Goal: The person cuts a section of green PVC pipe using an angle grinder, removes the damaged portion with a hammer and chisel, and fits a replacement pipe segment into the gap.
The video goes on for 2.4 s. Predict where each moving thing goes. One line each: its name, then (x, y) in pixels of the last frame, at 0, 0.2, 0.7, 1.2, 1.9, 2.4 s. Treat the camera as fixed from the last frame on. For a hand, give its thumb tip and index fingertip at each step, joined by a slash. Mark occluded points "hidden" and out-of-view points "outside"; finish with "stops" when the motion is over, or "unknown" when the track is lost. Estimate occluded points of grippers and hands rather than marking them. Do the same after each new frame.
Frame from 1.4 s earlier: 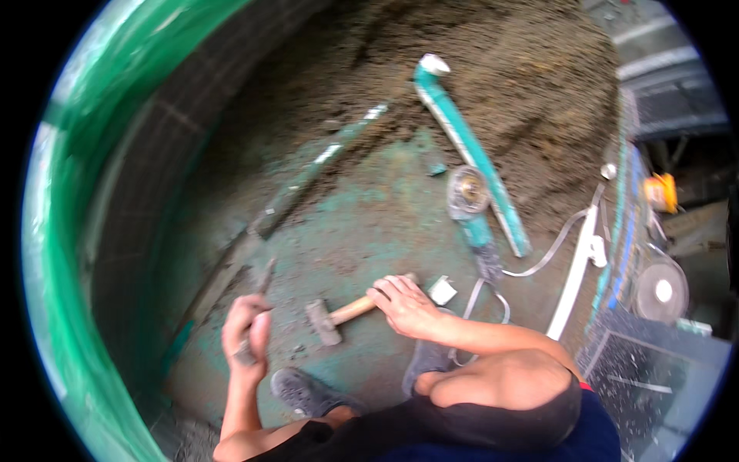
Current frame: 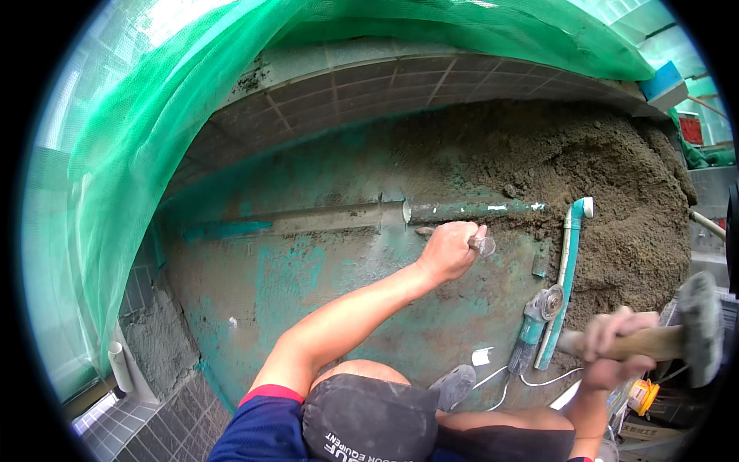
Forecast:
club hammer with wooden handle: (664, 341) (540, 271) (608, 300) (578, 328) (509, 338) (616, 349)
steel chisel: (455, 237) (455, 240) (451, 245) (459, 254) (434, 268) (440, 257)
left hand: (486, 233)/(470, 243) (485, 236)/(467, 246) (484, 243)/(464, 252) (484, 262)/(467, 267) (465, 277)/(448, 283) (471, 263)/(455, 270)
right hand: (611, 334)/(597, 318) (537, 306)/(537, 313) (584, 328)/(567, 327) (538, 341)/(533, 323) (502, 357)/(499, 360) (560, 364)/(557, 362)

